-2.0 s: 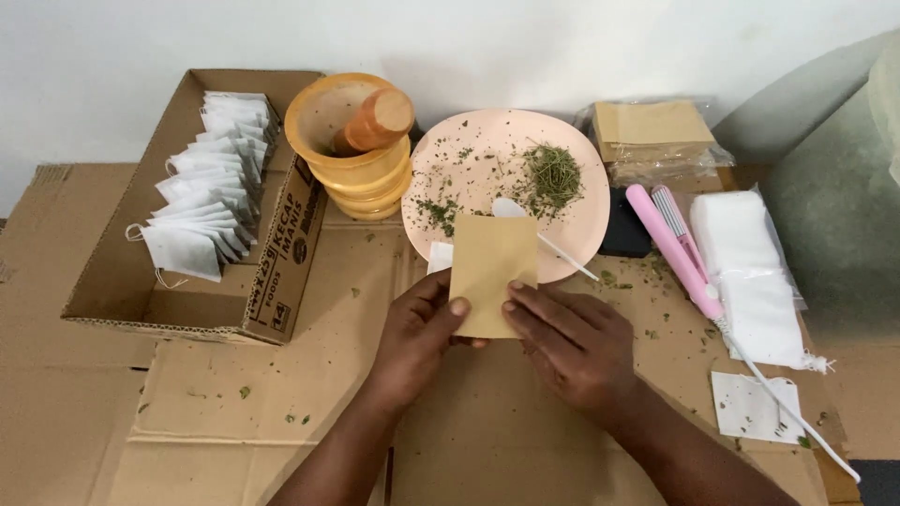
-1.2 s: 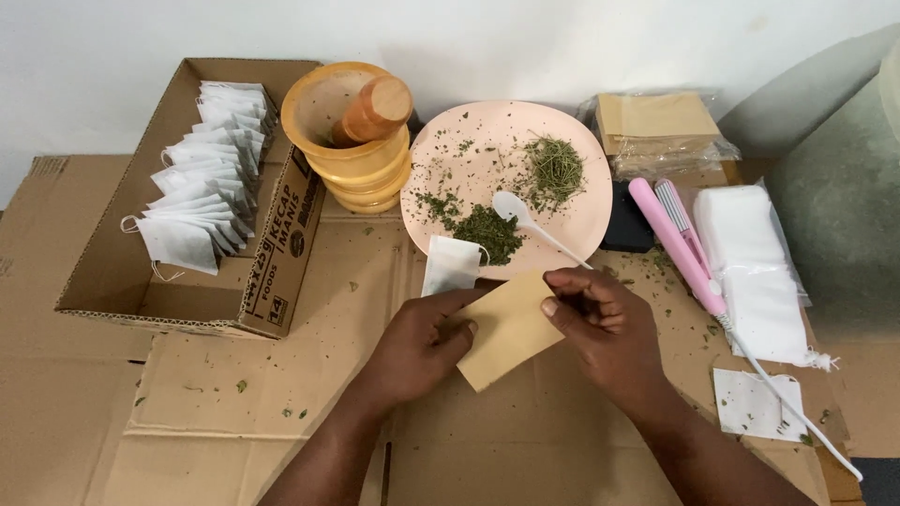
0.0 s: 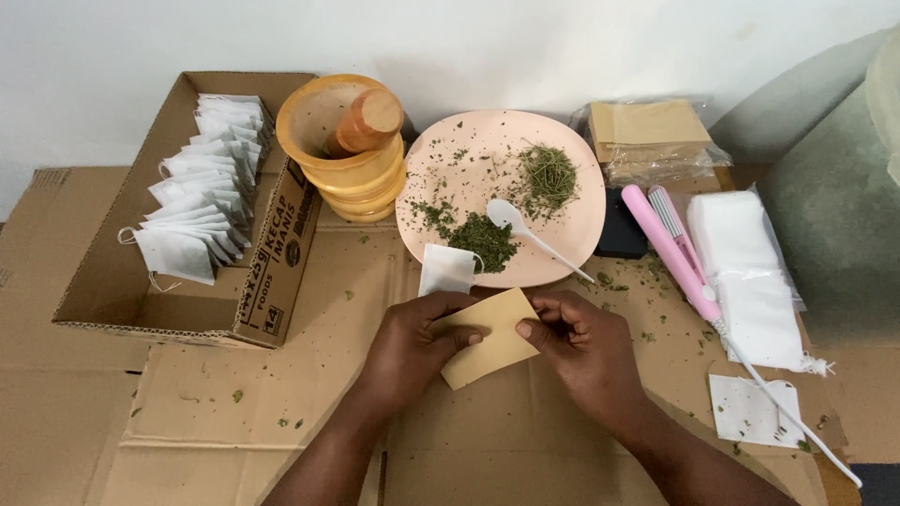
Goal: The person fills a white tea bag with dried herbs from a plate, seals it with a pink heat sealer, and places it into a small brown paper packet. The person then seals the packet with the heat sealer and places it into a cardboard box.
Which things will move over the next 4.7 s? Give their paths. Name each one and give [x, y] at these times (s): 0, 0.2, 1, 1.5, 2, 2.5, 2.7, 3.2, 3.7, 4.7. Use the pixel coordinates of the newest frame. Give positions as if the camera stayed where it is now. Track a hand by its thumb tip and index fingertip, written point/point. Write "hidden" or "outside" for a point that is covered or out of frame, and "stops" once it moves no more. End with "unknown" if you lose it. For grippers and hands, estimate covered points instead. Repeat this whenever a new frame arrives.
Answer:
small brown paper packet: [487, 337] [487, 338] [491, 328] [492, 291] [491, 259] [489, 257] [490, 253] [478, 259] stops
left hand: [480, 333]/[490, 298] [480, 330]/[488, 301] [483, 321]/[476, 293] [471, 286]/[463, 252] [481, 255]/[473, 222] [484, 255]/[476, 223] [482, 250]/[476, 219] [479, 244]/[469, 214] [473, 233]/[467, 197] [481, 237]/[477, 203]
right hand: [524, 326]/[525, 299] [525, 325]/[525, 299] [528, 308]/[536, 292] [535, 272]/[542, 257] [539, 237]/[549, 224] [527, 240]/[535, 215] [520, 234]/[534, 208] [511, 240]/[527, 212] [512, 236]/[522, 209] [516, 237]/[526, 233]

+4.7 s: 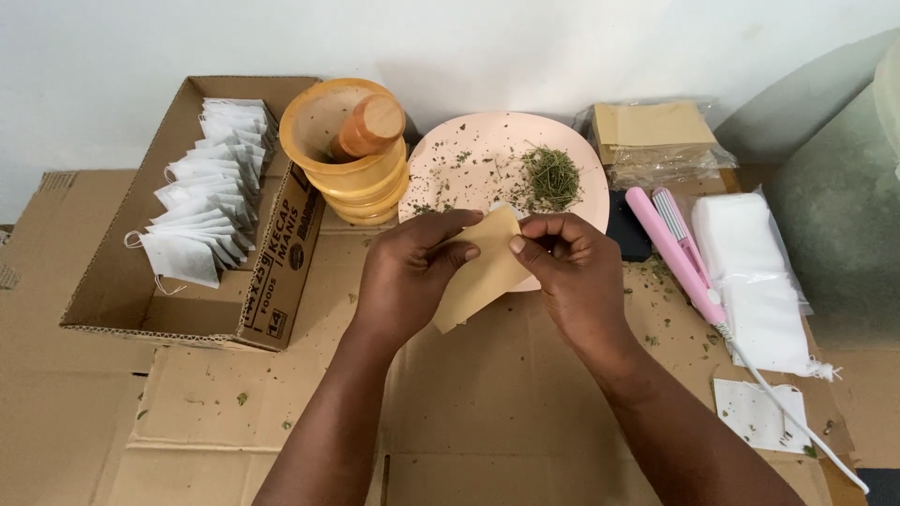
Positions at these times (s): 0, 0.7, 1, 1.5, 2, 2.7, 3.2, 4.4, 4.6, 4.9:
small brown paper packet: [478, 267] [475, 269] [474, 264] [468, 265] [463, 270] [466, 271] [476, 236] [486, 240] [477, 245] [478, 243]
left hand: [481, 242]/[477, 208] [478, 245]/[476, 212] [472, 243]/[475, 212] [470, 243]/[470, 213] [463, 244]/[463, 214] [465, 249]/[465, 218] [454, 244]/[448, 195] [461, 282]/[455, 185] [450, 283]/[451, 191] [438, 259]/[432, 183]
right hand: [517, 242]/[527, 237] [517, 242]/[524, 243] [519, 243]/[520, 249] [509, 247]/[513, 252] [503, 247]/[501, 256] [498, 257]/[497, 269] [518, 239]/[514, 254] [533, 215]/[497, 230] [509, 232]/[486, 256] [507, 236]/[493, 264]

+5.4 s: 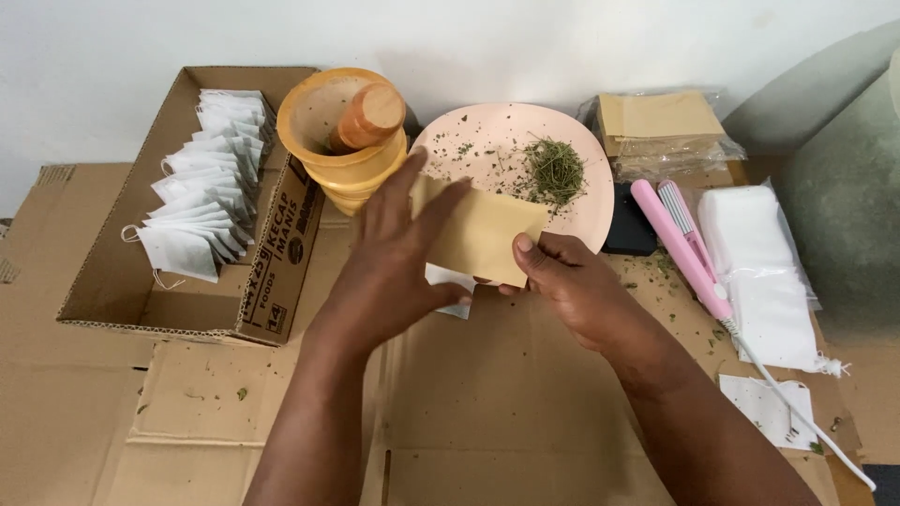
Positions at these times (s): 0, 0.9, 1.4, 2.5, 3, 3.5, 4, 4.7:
small brown paper packet: [477, 232] [471, 256] [476, 261] [450, 251] [440, 248] [437, 247] [438, 247] [445, 251]
white filled tea bag: [450, 290] [450, 290] [450, 290] [450, 290] [450, 290] [471, 296] [531, 241] [519, 241]
left hand: [464, 298]/[464, 184] [464, 309]/[479, 213] [479, 307]/[487, 220] [451, 298]/[460, 216] [448, 291]/[448, 212] [443, 298]/[445, 211] [445, 293]/[447, 213] [446, 296]/[457, 214]
right hand: [517, 236]/[550, 277] [507, 266]/[482, 243] [497, 263]/[498, 281] [511, 242]/[497, 229] [468, 272]/[457, 249] [467, 269]/[462, 265] [541, 224]/[540, 225] [535, 222]/[536, 213]

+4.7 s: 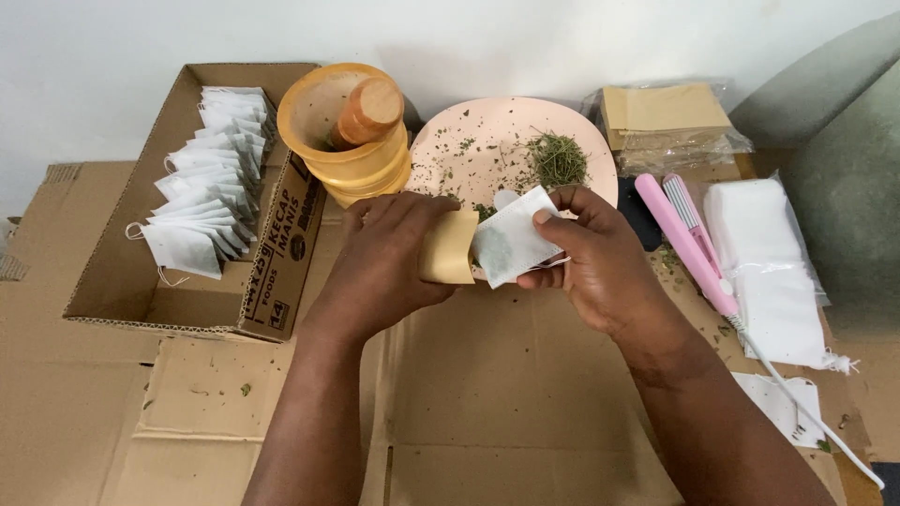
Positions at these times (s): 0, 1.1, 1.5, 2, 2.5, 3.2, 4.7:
small brown paper packet: [446, 247] [456, 264] [455, 257] [453, 254] [459, 256] [463, 258] [469, 291]
white filled tea bag: [515, 238] [512, 251] [512, 242] [504, 244] [510, 248] [514, 247] [498, 306]
left hand: [447, 293]/[457, 211] [457, 311]/[465, 221] [460, 306]/[458, 218] [460, 306]/[457, 212] [460, 305]/[462, 216] [465, 305]/[466, 214] [474, 329]/[498, 272]
right hand: [536, 218]/[537, 209] [491, 260]/[520, 222] [496, 247]/[517, 226] [480, 263]/[509, 237] [491, 256]/[521, 227] [482, 272]/[513, 235] [502, 300]/[528, 313]

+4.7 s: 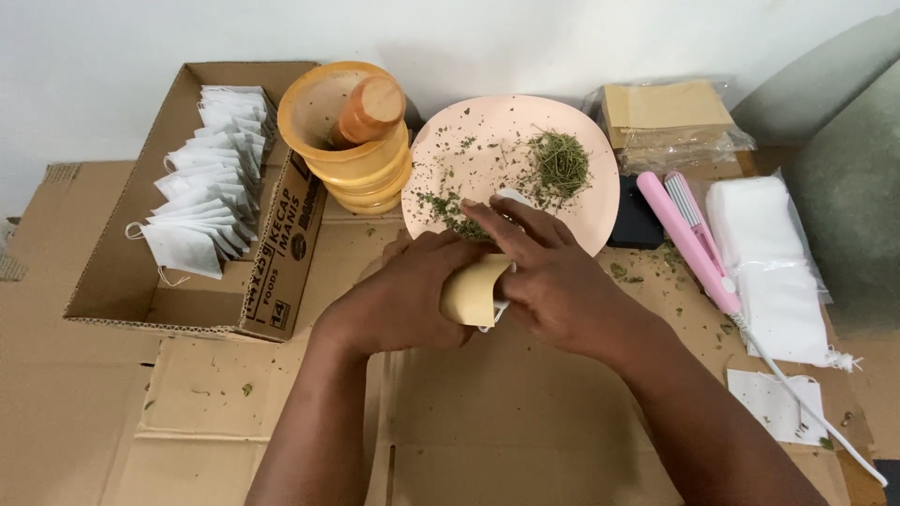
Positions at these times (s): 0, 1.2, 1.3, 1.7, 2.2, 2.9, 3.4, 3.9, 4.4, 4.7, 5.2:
small brown paper packet: [470, 290] [466, 248] [465, 249] [449, 240] [459, 211] [451, 214] [457, 215] stops
left hand: [475, 328]/[499, 271] [428, 198]/[438, 183] [428, 203]/[443, 196] [400, 200]/[438, 197] [420, 177]/[458, 172] [410, 176]/[447, 169] [414, 177]/[445, 167] [412, 180]/[445, 167] [407, 180]/[441, 164] [413, 181]/[445, 167] [412, 177]/[441, 171]
right hand: [503, 299]/[529, 312] [487, 291]/[508, 280] [477, 289]/[494, 266] [478, 287]/[476, 265] [508, 255]/[482, 231] [488, 279]/[480, 257] [510, 268]/[483, 239] [505, 278]/[494, 261] [478, 254]/[475, 244] [495, 228]/[497, 230] [538, 227]/[508, 223]

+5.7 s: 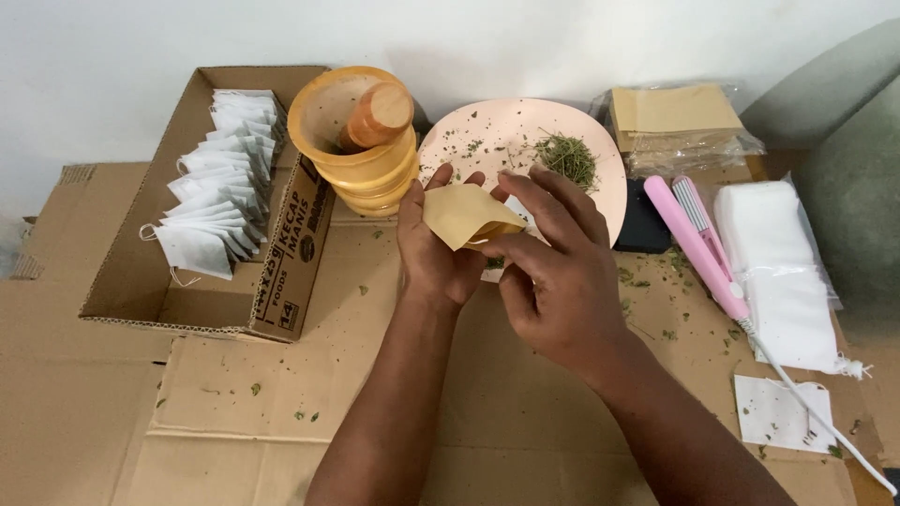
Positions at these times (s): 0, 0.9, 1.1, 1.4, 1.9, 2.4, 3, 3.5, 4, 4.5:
small brown paper packet: [467, 215] [468, 215] [471, 216] [476, 218] [472, 217] [469, 212] [502, 200] [508, 262] [499, 317] [490, 319]
left hand: [417, 182]/[450, 168] [420, 182]/[450, 176] [424, 183]/[460, 175] [432, 183]/[464, 174] [424, 183]/[456, 172] [421, 180]/[448, 171] [482, 191]/[467, 149] [482, 292]/[478, 200] [486, 329]/[491, 312] [489, 280]/[483, 291]
right hand: [522, 256]/[488, 244] [518, 254]/[486, 229] [503, 268]/[487, 250] [505, 277]/[501, 263] [508, 270]/[499, 253] [529, 238]/[530, 212] [554, 193]/[556, 186] [540, 240]/[538, 176] [504, 286]/[487, 217] [495, 288]/[489, 226]

